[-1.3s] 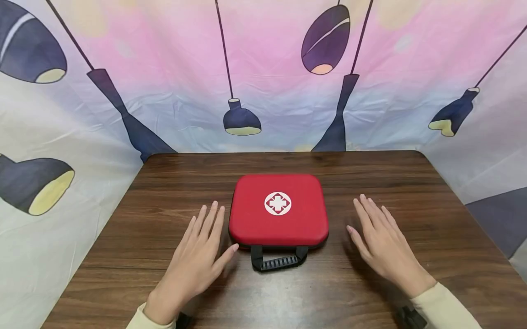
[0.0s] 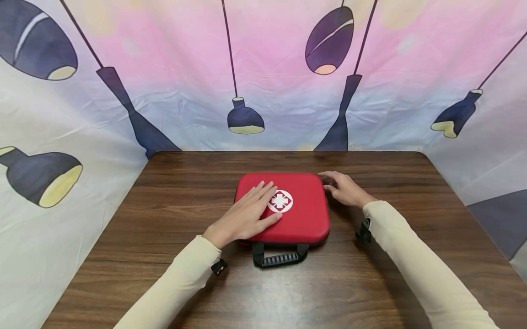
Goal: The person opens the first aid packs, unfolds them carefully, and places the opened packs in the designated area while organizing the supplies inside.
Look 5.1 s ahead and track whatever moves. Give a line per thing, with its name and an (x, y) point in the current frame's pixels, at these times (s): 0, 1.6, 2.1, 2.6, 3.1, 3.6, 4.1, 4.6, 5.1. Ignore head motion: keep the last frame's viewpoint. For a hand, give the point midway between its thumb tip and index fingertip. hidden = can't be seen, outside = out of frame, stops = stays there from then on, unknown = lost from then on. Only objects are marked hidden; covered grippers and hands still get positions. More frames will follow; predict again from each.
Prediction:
right hand: (316, 180) (320, 183) (320, 183) (324, 186) (326, 195) (330, 207) (332, 222) (329, 231) (328, 232)

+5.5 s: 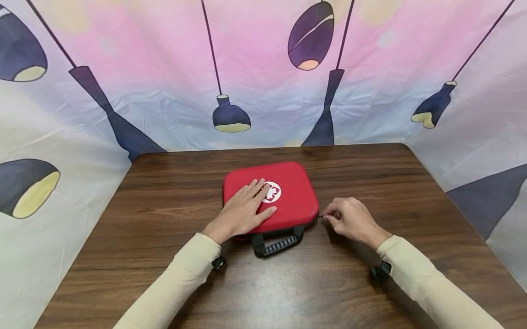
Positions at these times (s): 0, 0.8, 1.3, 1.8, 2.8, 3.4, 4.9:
red first aid case: (271, 198) (262, 201) (261, 206) (267, 210) (269, 209) (269, 202) (270, 202)
left hand: (265, 200) (258, 204) (258, 211) (264, 218) (267, 216) (268, 208) (268, 209)
right hand: (319, 218) (312, 191) (301, 181) (293, 174) (299, 178) (300, 171) (307, 192)

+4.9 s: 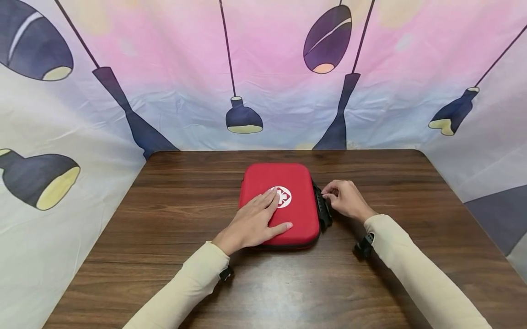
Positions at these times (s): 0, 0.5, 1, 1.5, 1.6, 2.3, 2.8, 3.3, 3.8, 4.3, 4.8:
red first aid case: (280, 205) (280, 205) (279, 205) (279, 205) (280, 204) (279, 205) (280, 204) (274, 203) (267, 203) stops
right hand: (318, 196) (319, 201) (323, 214) (324, 230) (324, 233) (316, 246) (314, 248) (321, 233) (322, 206) (313, 188) (313, 186)

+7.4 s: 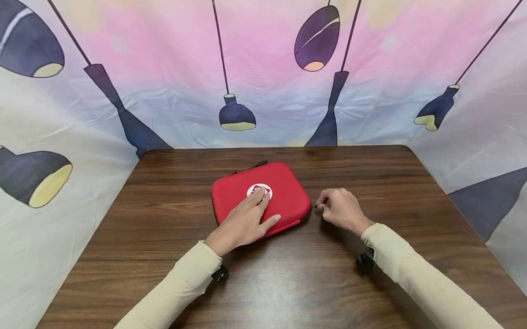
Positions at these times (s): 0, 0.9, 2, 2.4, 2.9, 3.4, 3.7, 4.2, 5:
red first aid case: (260, 199) (258, 211) (265, 207) (268, 202) (268, 202) (268, 202) (269, 202) (270, 200) (271, 197)
left hand: (267, 207) (270, 214) (280, 209) (279, 202) (244, 201) (235, 211) (235, 210) (236, 205) (247, 199)
right hand: (316, 207) (301, 180) (305, 185) (302, 182) (298, 186) (291, 194) stops

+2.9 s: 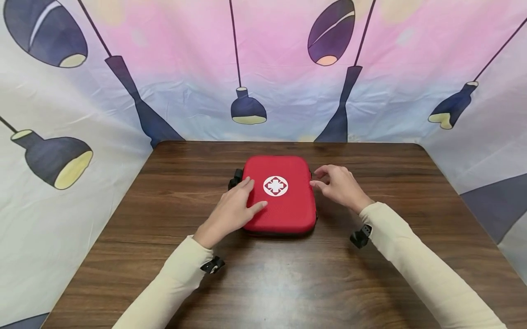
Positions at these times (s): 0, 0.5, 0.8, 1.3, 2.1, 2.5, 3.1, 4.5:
red first aid case: (277, 195) (277, 195) (278, 195) (278, 192) (280, 190) (284, 189) (288, 190) (303, 192)
left hand: (254, 193) (244, 203) (244, 201) (245, 196) (256, 190) (273, 181) (293, 176) (227, 205)
right hand: (307, 180) (299, 188) (299, 189) (301, 188) (303, 190) (299, 188) (284, 169) (356, 166)

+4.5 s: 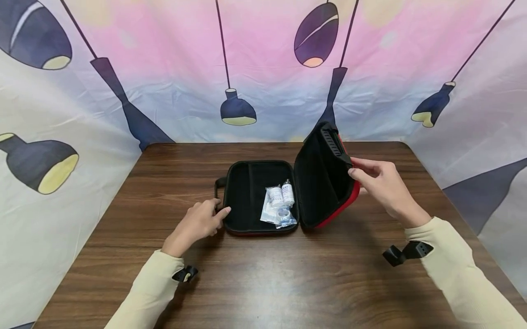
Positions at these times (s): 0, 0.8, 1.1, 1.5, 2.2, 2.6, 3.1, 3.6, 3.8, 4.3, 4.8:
wrapped white bandage roll: (287, 193) (287, 193) (287, 193) (287, 193) (287, 193) (287, 193) (271, 187) stops
left hand: (218, 206) (205, 203) (205, 203) (205, 203) (207, 210) stops
right hand: (343, 163) (360, 197) (357, 208) (361, 205) (302, 177) (273, 182) (264, 189) (262, 192) (263, 192) stops

